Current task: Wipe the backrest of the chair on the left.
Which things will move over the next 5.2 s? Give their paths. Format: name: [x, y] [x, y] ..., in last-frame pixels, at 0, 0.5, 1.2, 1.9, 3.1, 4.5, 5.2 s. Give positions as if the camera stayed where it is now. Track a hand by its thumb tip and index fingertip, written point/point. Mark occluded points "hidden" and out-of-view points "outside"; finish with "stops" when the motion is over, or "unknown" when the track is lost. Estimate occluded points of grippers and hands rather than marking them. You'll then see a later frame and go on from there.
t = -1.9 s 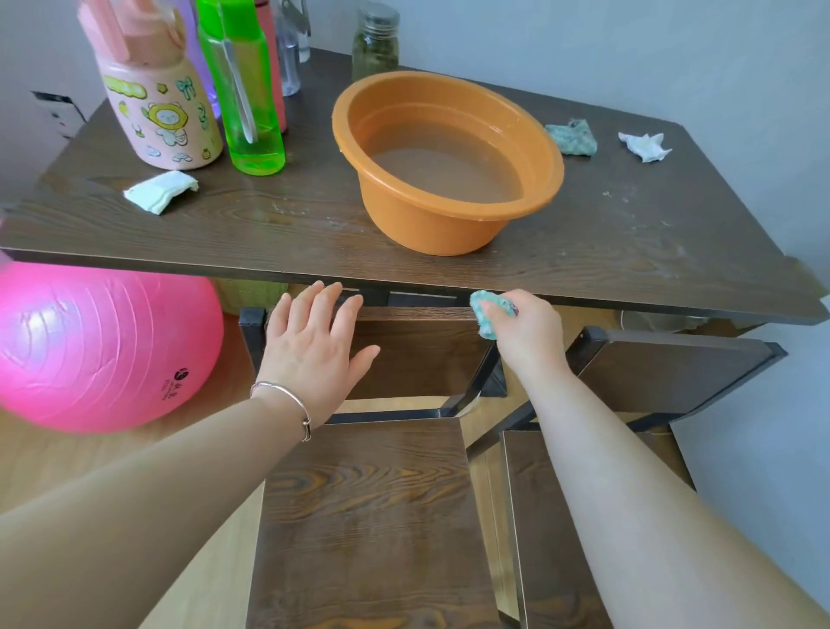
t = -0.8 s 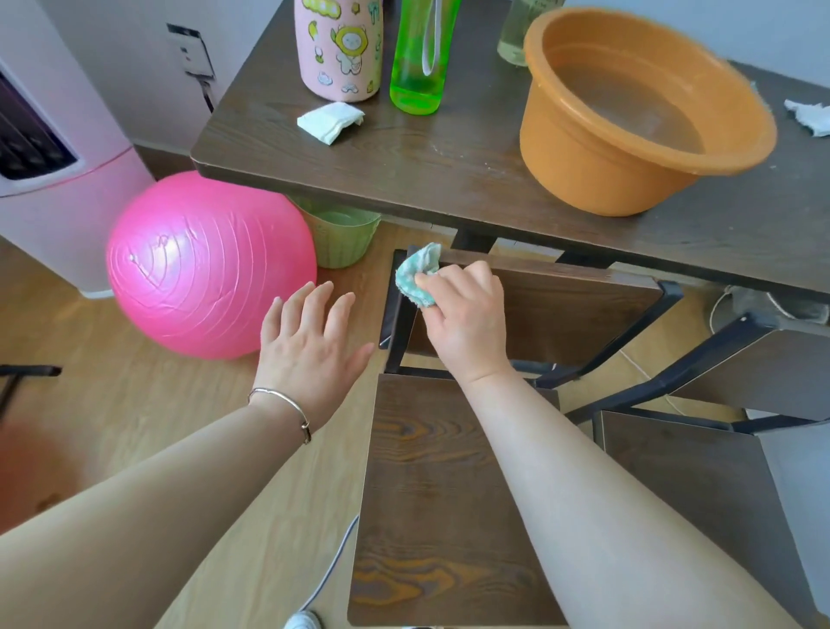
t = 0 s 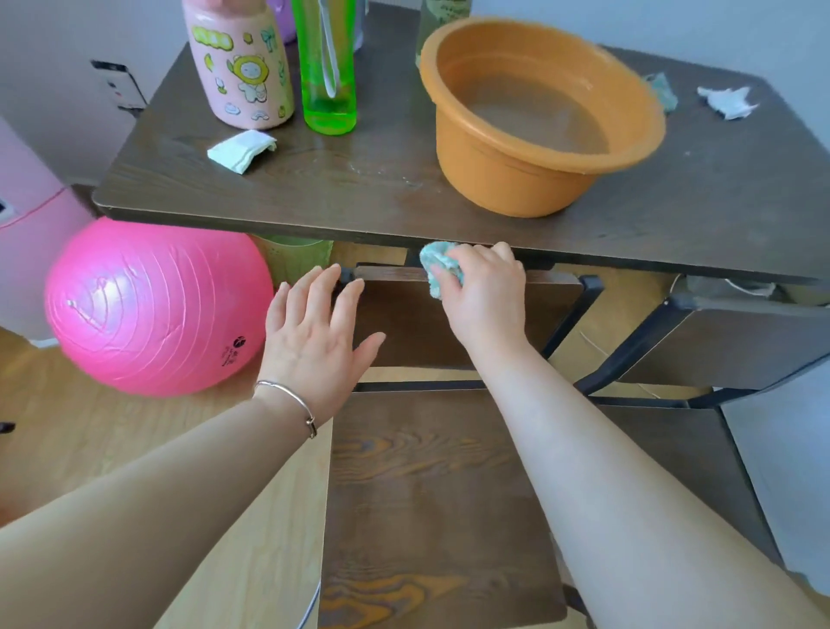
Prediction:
small light blue-green cloth: [440, 265] [600, 276] [552, 360] [510, 389] [468, 374] [360, 379] [435, 379]
left hand: [374, 330]/[347, 287] [495, 315]/[470, 268] [475, 427]/[463, 385] [412, 444]/[398, 408] [428, 422]/[410, 394] [366, 426]/[343, 403] [373, 433]/[351, 405]
right hand: [439, 261]/[453, 252] [603, 267]/[616, 266] [552, 364]/[559, 359] [515, 383]/[519, 385] [471, 379]/[471, 370] [365, 378]/[367, 377] [436, 378]/[440, 374]

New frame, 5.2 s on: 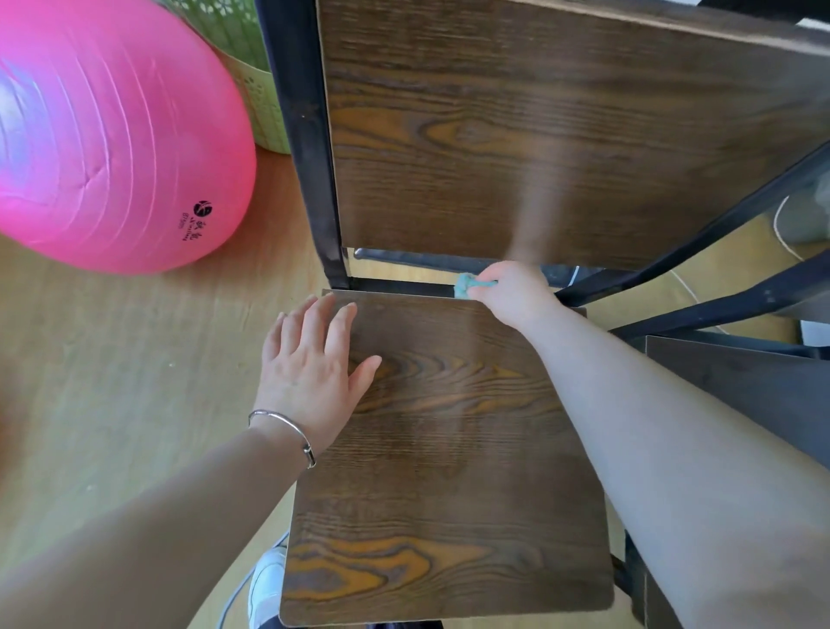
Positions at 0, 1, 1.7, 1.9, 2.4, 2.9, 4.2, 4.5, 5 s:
small light blue-green cloth: [469, 285] [365, 276] [338, 295] [332, 303] [344, 524] [443, 325] [477, 400] [381, 529] [591, 512]
left hand: [370, 356]/[340, 312] [340, 355]/[309, 316] [279, 396]/[251, 353] [270, 423]/[245, 376] [294, 470]/[271, 411] [340, 434]/[318, 378] [394, 450]/[370, 398] [391, 464]/[366, 408] [365, 480]/[352, 421]
right hand: [471, 285]/[476, 280] [361, 280]/[368, 270] [341, 304]/[347, 290] [335, 308]/[344, 296] [356, 537]/[348, 522] [447, 324]/[465, 311] [481, 420]/[471, 400] [398, 561]/[381, 533] [593, 529]/[594, 501]

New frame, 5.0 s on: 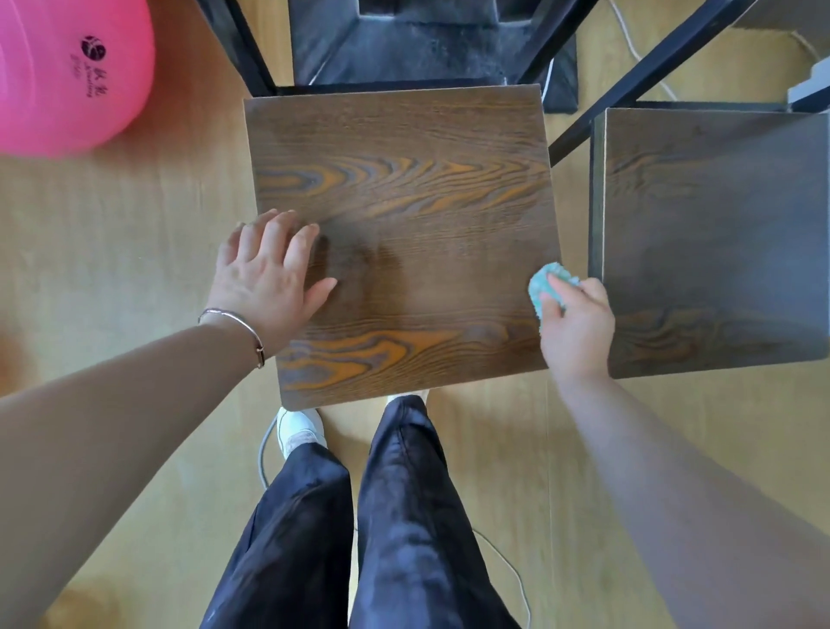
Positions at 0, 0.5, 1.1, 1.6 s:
small light blue-green cloth: [550, 288] [441, 308] [292, 365] [285, 379]
left hand: [327, 280]/[303, 228] [285, 305]/[256, 253] [221, 335]/[187, 283] [203, 361]/[162, 295]
right hand: [551, 300]/[553, 278] [439, 329]/[437, 300] [305, 387]/[289, 361] [295, 404]/[292, 378]

